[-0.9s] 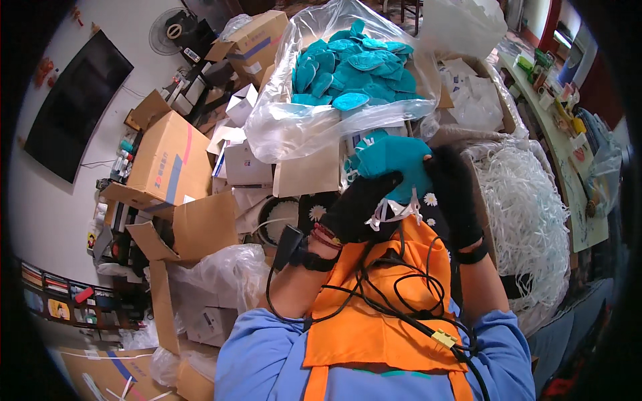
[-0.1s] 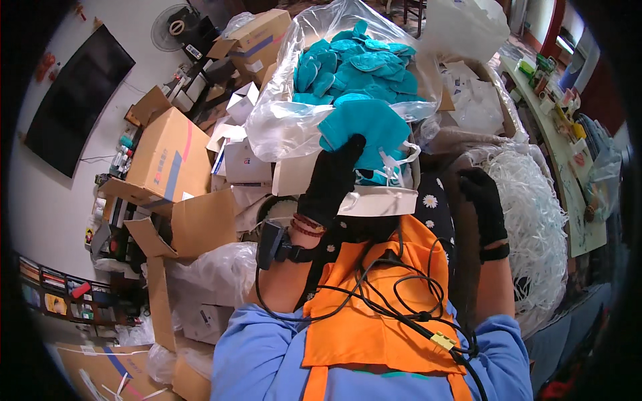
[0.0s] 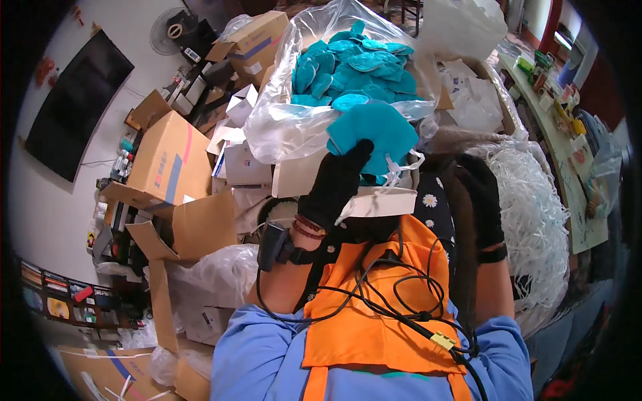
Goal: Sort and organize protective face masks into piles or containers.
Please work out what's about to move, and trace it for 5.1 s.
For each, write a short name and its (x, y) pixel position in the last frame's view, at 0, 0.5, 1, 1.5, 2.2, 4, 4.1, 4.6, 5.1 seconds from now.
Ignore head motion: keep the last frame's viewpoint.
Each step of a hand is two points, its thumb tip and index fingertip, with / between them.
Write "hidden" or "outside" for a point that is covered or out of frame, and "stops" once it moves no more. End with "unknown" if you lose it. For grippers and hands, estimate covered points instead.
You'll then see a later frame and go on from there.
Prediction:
stack of teal face masks with white straps: (373, 135) (358, 129) (392, 144) (413, 179) (446, 157) (398, 165) (400, 168) (399, 181) (404, 171)
left hand: (368, 147)/(369, 145) (353, 137)/(356, 135) (385, 166)/(381, 151) (419, 193)/(417, 198) (429, 168)/(439, 186) (395, 170)/(392, 170) (397, 184)/(393, 171) (402, 217)/(403, 193) (411, 201)/(409, 175)
right hand: (459, 172)/(456, 157) (443, 181)/(439, 169) (400, 188)/(391, 193) (455, 156)/(447, 157) (467, 189)/(457, 172) (434, 198)/(428, 183) (419, 204)/(415, 187) (412, 211)/(409, 200) (539, 179)/(544, 165)

